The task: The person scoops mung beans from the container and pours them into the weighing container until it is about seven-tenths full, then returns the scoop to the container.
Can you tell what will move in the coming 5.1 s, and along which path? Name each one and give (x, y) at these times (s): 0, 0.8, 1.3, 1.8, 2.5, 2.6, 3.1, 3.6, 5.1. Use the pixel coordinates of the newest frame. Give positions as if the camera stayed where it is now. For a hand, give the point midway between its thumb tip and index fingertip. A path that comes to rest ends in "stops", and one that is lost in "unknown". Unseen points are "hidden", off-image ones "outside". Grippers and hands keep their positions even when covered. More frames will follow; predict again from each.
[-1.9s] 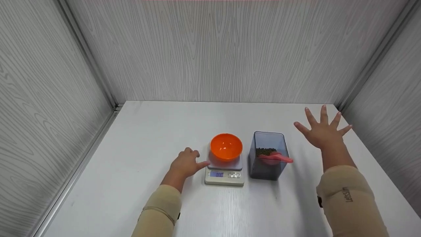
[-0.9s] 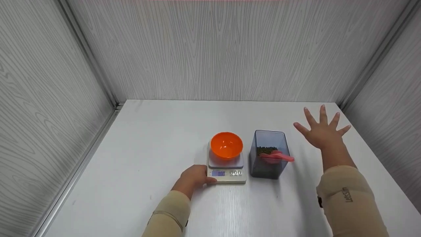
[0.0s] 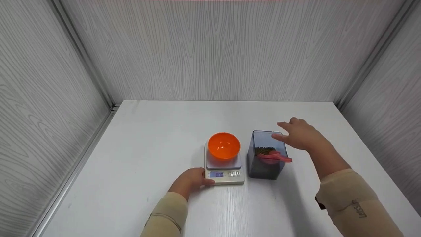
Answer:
pink plastic scoop: (273, 157) (270, 157) (271, 155) (274, 150) (271, 152) (270, 153) (271, 154) (269, 155) (263, 155)
right hand: (273, 128) (272, 153) (276, 148) (281, 146) (275, 145) (275, 146) (274, 148) (271, 151) (264, 153)

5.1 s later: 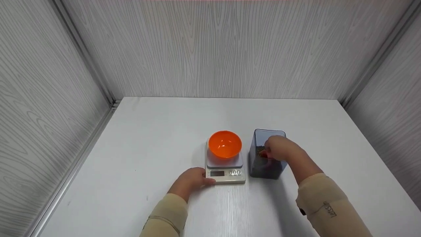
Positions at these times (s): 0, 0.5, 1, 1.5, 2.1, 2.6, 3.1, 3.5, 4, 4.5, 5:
pink plastic scoop: (265, 154) (266, 154) (271, 152) (272, 151) (274, 151) (276, 151) (278, 151) (278, 150) (279, 146) (269, 140) (251, 139)
right hand: (266, 152) (267, 151) (270, 149) (277, 147) (282, 147) (286, 149) (287, 150) (288, 150) (289, 147) (279, 139) (261, 139)

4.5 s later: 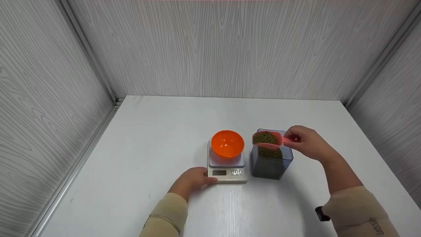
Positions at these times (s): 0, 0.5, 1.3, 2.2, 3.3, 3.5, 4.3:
pink plastic scoop: (271, 140) (253, 139) (249, 140) stops
right hand: (281, 139) (263, 138) (258, 138) stops

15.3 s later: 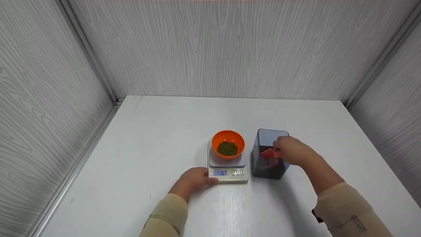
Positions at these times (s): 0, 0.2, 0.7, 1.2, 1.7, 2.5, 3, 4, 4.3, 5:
pink plastic scoop: (270, 153) (271, 153) (270, 154) (272, 151) (275, 151) (278, 151) (282, 151) (282, 150) (280, 142) (258, 136)
right hand: (275, 151) (273, 151) (274, 151) (278, 148) (281, 149) (287, 148) (291, 149) (291, 149) (289, 142) (268, 136)

